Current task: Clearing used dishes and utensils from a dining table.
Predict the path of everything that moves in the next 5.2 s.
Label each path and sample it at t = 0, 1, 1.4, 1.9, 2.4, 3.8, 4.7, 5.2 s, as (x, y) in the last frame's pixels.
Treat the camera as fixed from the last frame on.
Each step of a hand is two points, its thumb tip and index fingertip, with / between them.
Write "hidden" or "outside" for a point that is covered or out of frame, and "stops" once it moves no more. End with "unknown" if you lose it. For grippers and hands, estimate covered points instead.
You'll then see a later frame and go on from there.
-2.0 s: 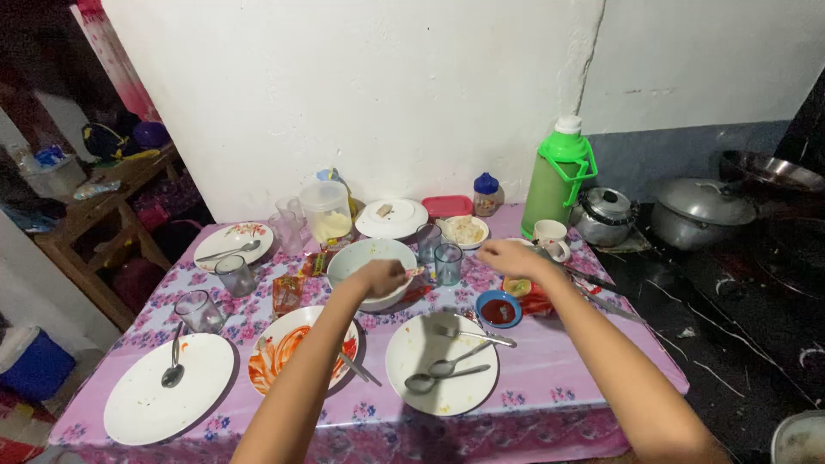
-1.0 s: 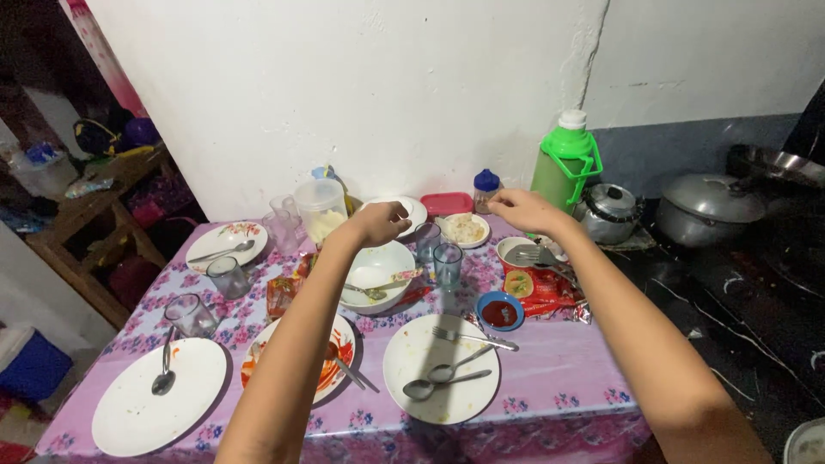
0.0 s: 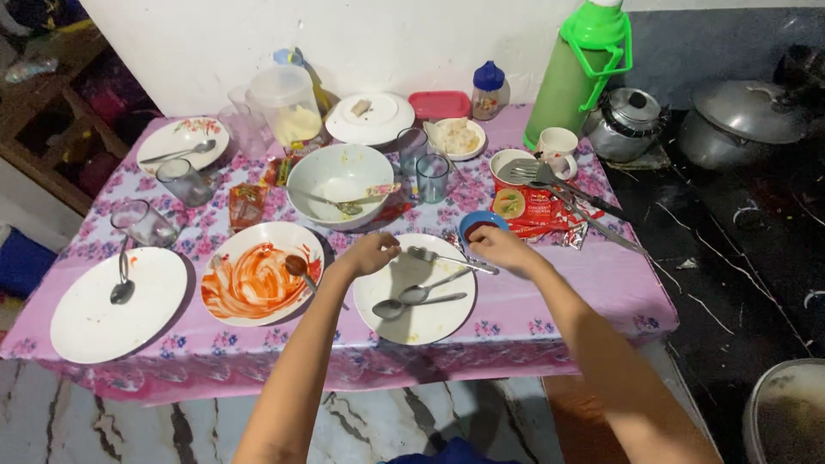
white dinner plate with yellow crumbs: (415, 289) (419, 300) (420, 304) (416, 302) (444, 285) outside hidden hidden
metal fork and two spoons: (425, 285) (425, 285) (425, 285) (397, 294) (410, 283) outside hidden hidden
left hand: (398, 251)/(397, 246) (380, 307)/(364, 284) (383, 298)/(370, 284) (381, 290)/(374, 281) (415, 261)/(413, 258) outside outside unknown
right hand: (470, 247)/(469, 241) (486, 291)/(468, 280) (508, 297)/(505, 281) (484, 317)/(482, 313) (531, 312)/(532, 300) outside unknown

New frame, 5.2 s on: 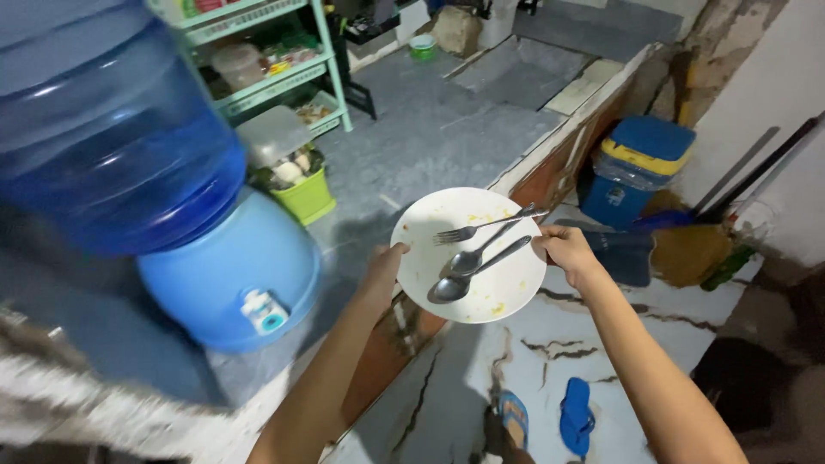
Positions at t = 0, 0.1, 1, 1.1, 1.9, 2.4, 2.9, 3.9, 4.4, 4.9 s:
white dinner plate with yellow crumbs: (468, 255) (483, 238) (524, 114) (523, 107) (496, 97) (479, 105) (474, 111) (471, 89) stops
metal fork and two spoons: (476, 256) (491, 238) (533, 108) (531, 100) (504, 84) (487, 93) (483, 99) (493, 66) stops
left hand: (408, 245)/(414, 258) (425, 226)/(431, 241) (483, 114)/(479, 121) (481, 112)/(478, 118) (466, 111)/(460, 113) (453, 118)/(454, 120) (447, 119)/(444, 122) (442, 91)/(434, 95) (455, 68)/(445, 74) (443, 90)/(430, 95)
right hand: (535, 241)/(529, 235) (547, 219)/(542, 216) (565, 94)/(559, 96) (565, 85)/(558, 87) (524, 74)/(520, 79) (501, 86)/(496, 91) (498, 95)/(496, 100) (483, 62)/(479, 66) (464, 47)/(458, 52) (436, 69)/(428, 76)

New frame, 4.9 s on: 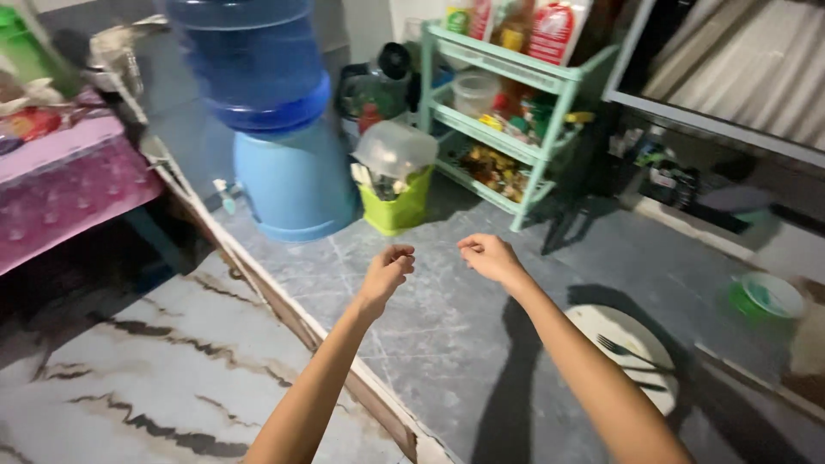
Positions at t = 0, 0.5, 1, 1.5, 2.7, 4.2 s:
left hand: (408, 259)/(412, 251) (287, 217)/(297, 212) (173, 190)/(184, 186) (94, 181)/(104, 177) outside outside
right hand: (464, 251)/(460, 247) (339, 207)/(337, 205) (215, 169)/(217, 172) (123, 146)/(124, 153) outside outside

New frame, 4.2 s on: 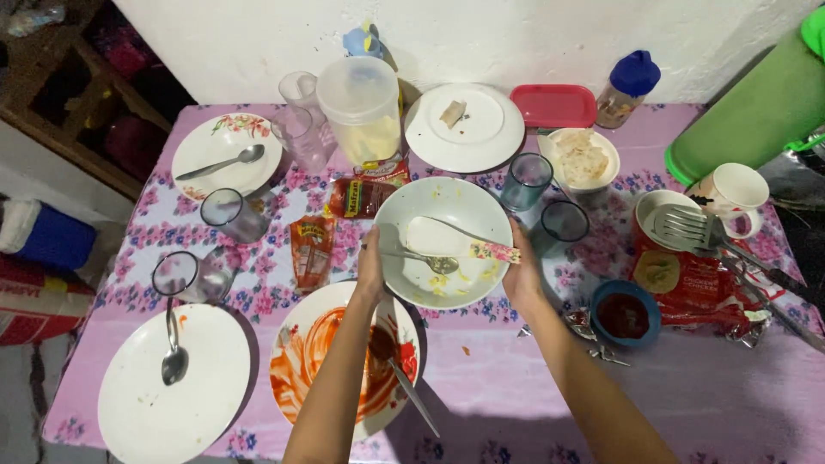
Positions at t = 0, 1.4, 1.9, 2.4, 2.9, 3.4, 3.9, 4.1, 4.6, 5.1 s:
large white serving bowl: (442, 242) (475, 224) (616, 313) outside outside hidden hidden hidden hidden hidden
white rice paddle with floral handle: (462, 242) (508, 238) (693, 377) outside hidden hidden hidden hidden hidden hidden
metal serving spoon: (427, 262) (452, 258) (599, 389) outside hidden hidden hidden hidden hidden hidden
left hand: (372, 229)/(381, 229) (382, 189)/(402, 192) (492, 214)/(509, 215) (721, 394)/(737, 385) outside outside unknown
right hand: (517, 229)/(503, 216) (595, 208)/(553, 186) (813, 339)/(746, 288) outside unknown

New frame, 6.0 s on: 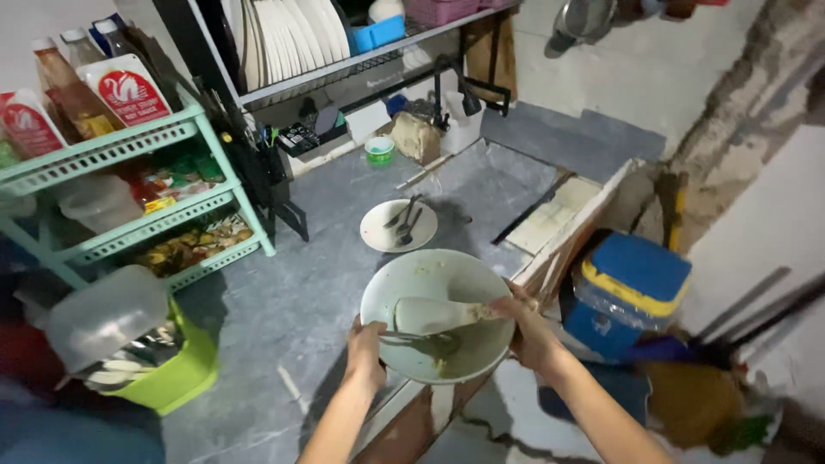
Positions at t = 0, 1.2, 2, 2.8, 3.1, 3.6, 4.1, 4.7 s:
large white serving bowl: (437, 316) (475, 145) (447, 113) (427, 109) stops
metal fork and two spoons: (405, 223) (405, 223) (405, 223) (405, 223) (405, 223) (449, 166) (447, 176) (444, 153)
white rice paddle with floral handle: (454, 313) (482, 158) (455, 128) (435, 126) stops
metal serving spoon: (420, 338) (463, 179) (436, 139) (415, 133) (413, 139) stops
left hand: (383, 324)/(380, 306) (428, 186)/(420, 184) (397, 193)/(395, 194) (406, 195)/(406, 185) (409, 189)/(409, 183) (403, 196)/(405, 185) (413, 191)/(409, 185) (402, 181)/(401, 178)
right hand: (500, 296)/(497, 281) (500, 173)/(490, 176) (469, 143)/(463, 146) (446, 141)/(442, 142) (444, 148)/(440, 150) (451, 183)/(443, 170) (460, 194)/(450, 189) (458, 177)/(452, 171)

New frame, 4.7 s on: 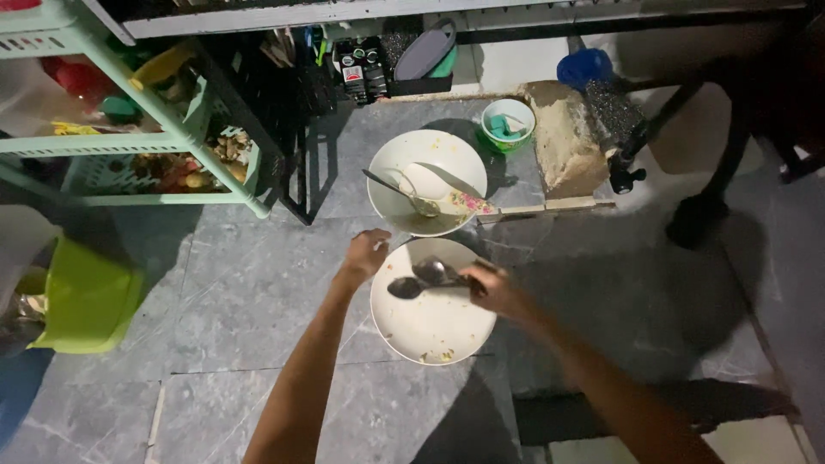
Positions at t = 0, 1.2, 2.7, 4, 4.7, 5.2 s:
metal fork and two spoons: (438, 276) (432, 205) (343, 296) hidden hidden hidden
left hand: (384, 245)/(388, 236) (402, 237)/(407, 230) (225, 397)/(226, 375) outside outside outside
right hand: (470, 290)/(462, 277) (449, 233)/(450, 212) (231, 381)/(218, 359) outside outside outside

